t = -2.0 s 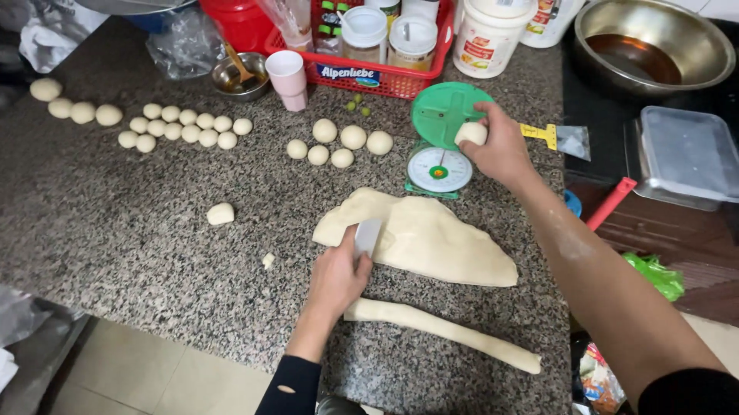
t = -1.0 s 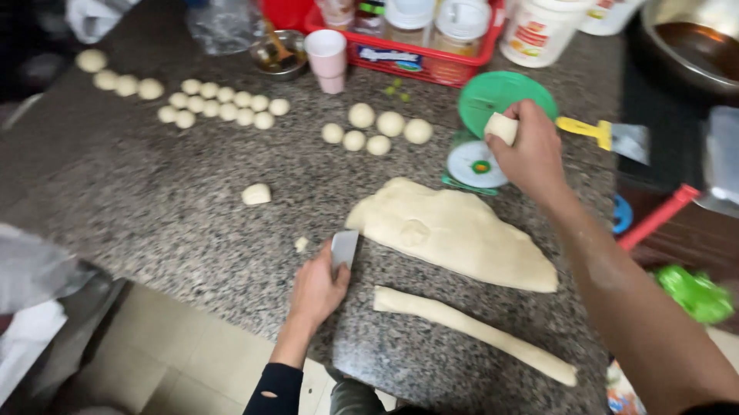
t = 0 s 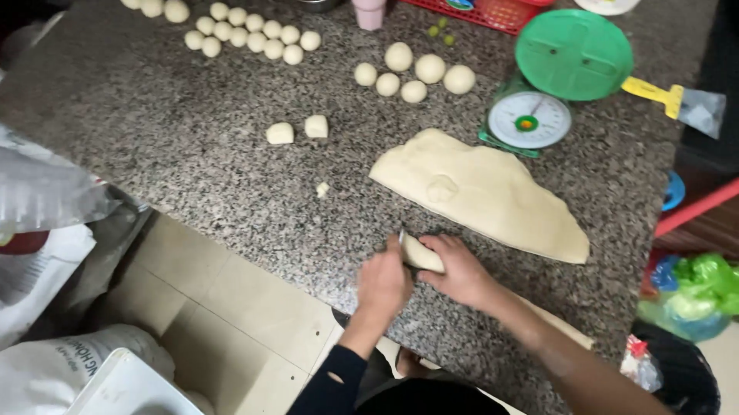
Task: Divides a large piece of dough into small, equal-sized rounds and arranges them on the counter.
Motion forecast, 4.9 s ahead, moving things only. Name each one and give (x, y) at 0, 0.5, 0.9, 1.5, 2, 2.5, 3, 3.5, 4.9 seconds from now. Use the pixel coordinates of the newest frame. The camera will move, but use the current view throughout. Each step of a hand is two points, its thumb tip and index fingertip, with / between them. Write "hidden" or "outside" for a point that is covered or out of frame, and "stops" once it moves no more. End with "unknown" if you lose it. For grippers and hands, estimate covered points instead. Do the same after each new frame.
white plastic dough scraper: (403, 236) (429, 251) (440, 231) (392, 234) (463, 190) (457, 187) (440, 190) (380, 259) (346, 245)
small dough piece: hidden (412, 242) (412, 242) (433, 216) (599, 87) (595, 87) (593, 83) (444, 114) (215, 149)
left hand: (399, 266)/(393, 240) (422, 280)/(417, 252) (426, 258)/(426, 235) (382, 256)/(379, 225) (452, 209)/(451, 179) (446, 206)/(445, 177) (431, 209)/(426, 178) (377, 260)/(357, 224) (155, 181)/(158, 169)
right hand: (421, 279)/(421, 247) (434, 271)/(429, 249) (432, 278)/(429, 247) (421, 233)/(426, 205) (579, 100)/(611, 56) (591, 94)/(625, 60) (590, 81)/(619, 59) (446, 114)/(450, 86) (238, 145)/(251, 139)

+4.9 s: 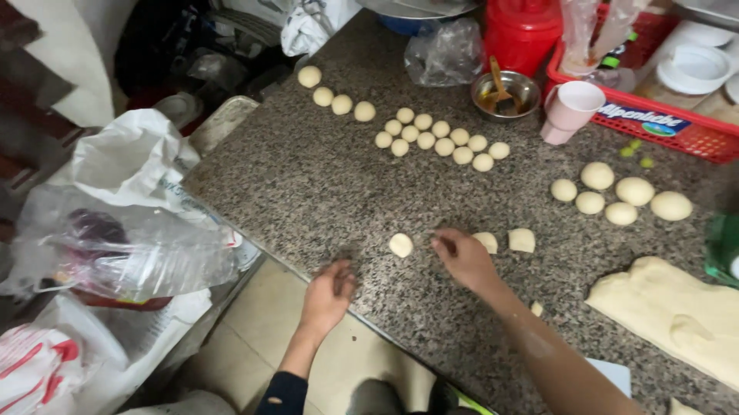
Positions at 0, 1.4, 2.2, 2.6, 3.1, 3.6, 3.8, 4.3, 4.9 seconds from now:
small dough piece: (401, 244) hidden (387, 226) (382, 234) (383, 218) (390, 207) (389, 208) (384, 209) (379, 210)
left hand: (350, 277)/(348, 263) (409, 232)/(408, 232) (399, 232)/(396, 232) (394, 238)/(392, 239) (394, 222)/(391, 223) (402, 213)/(399, 215) (402, 231)/(397, 231) (392, 236)/(386, 235) (393, 219)/(389, 217)
right hand: (433, 244)/(436, 236) (459, 246)/(497, 243) stops

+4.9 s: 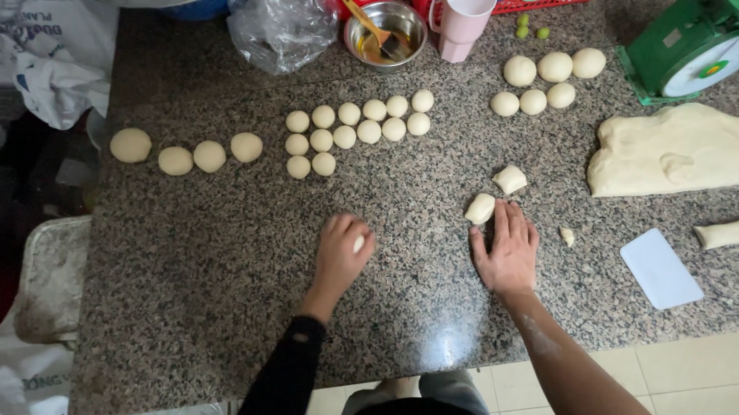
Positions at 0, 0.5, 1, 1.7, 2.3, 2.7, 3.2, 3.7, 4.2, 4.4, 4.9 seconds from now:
small dough piece: (480, 209) (480, 209) (480, 209) (480, 209) (480, 209) (480, 209) (480, 209) (480, 209) (480, 209) (480, 209) (447, 224)
small dough piece: (358, 243) (356, 242) (354, 254) (353, 270) (352, 251) (347, 254) (323, 224) (296, 191) (296, 199) stops
left hand: (378, 241)/(369, 241) (374, 241)/(366, 245) (376, 229)/(367, 232) (372, 267)/(367, 264) (365, 242)/(357, 244) (361, 245)/(353, 247) (368, 283)/(356, 273) (310, 195)/(295, 168) (355, 238)/(340, 209) (374, 256)/(361, 235) (384, 280)/(369, 263)
right hand: (474, 229)/(501, 199) (474, 228)/(501, 199) (475, 226)/(503, 198) (475, 225)/(502, 196) (475, 224)/(502, 196) (477, 223)/(504, 195) (477, 222)/(505, 193) (478, 225)/(506, 196) (499, 223)/(524, 192) (498, 203)/(506, 171) (444, 220)/(431, 214)

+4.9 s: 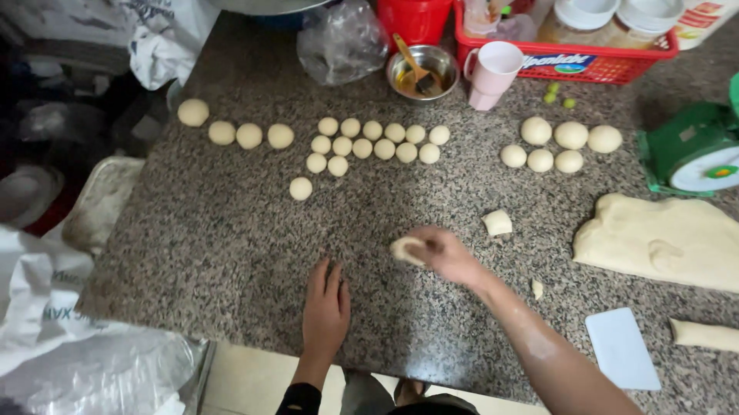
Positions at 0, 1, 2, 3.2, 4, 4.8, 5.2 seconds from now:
small dough piece: (408, 249) (398, 260) hidden (375, 225) (360, 248) (354, 263) (352, 250)
left hand: (345, 285)/(338, 266) (402, 266)/(406, 248) (412, 259)/(402, 258) (390, 227)/(384, 228) (376, 256)/(371, 251) (372, 268)/(367, 263) (371, 260)/(367, 257)
right hand: (411, 248)/(406, 241) (456, 275)/(464, 259) (451, 267)/(462, 255) stops

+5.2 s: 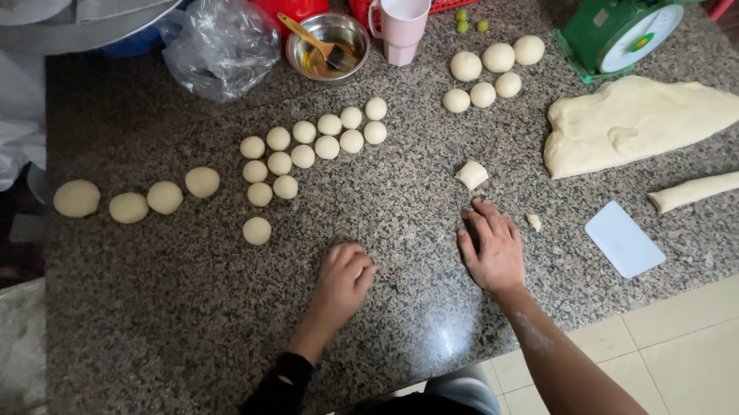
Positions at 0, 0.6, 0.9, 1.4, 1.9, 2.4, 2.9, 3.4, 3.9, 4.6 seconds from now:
small dough piece: (352, 258) (340, 242) (341, 250) (344, 264) (335, 252) (334, 245) (331, 261) (328, 277) (325, 294) (299, 216)
left hand: (376, 260)/(369, 258) (359, 240)/(352, 238) (378, 269)/(366, 269) (360, 262)/(356, 259) (354, 250)/(345, 251) (348, 239)/(338, 241) (356, 252)/(348, 253) (357, 279)/(348, 275) (332, 303)/(324, 272) (309, 222)/(289, 198)
right hand: (462, 232)/(467, 214) (460, 232)/(465, 214) (460, 232)/(465, 213) (461, 232)/(466, 212) (461, 232)/(466, 212) (461, 231)/(467, 212) (463, 233)/(468, 214) (464, 232)/(470, 211) (465, 231)/(468, 211) (482, 214)/(490, 197)

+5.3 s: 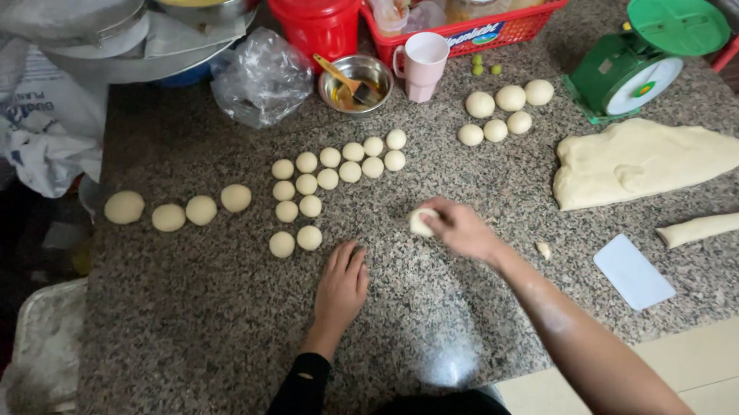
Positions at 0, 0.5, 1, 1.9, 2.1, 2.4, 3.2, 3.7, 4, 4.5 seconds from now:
small dough piece: (423, 221) hidden hidden hidden hidden hidden hidden hidden (356, 251) (359, 250)
left hand: (364, 266)/(361, 251) (413, 252)/(409, 239) (414, 234)/(402, 239) (403, 237)/(394, 239) (399, 271)/(391, 271) (398, 248)/(391, 250) (387, 240)/(379, 244) (389, 250)/(380, 255) (374, 244)/(366, 246) (374, 244)/(368, 247)
right hand: (422, 220)/(416, 215) (449, 250)/(461, 223) (464, 253)/(470, 228) stops

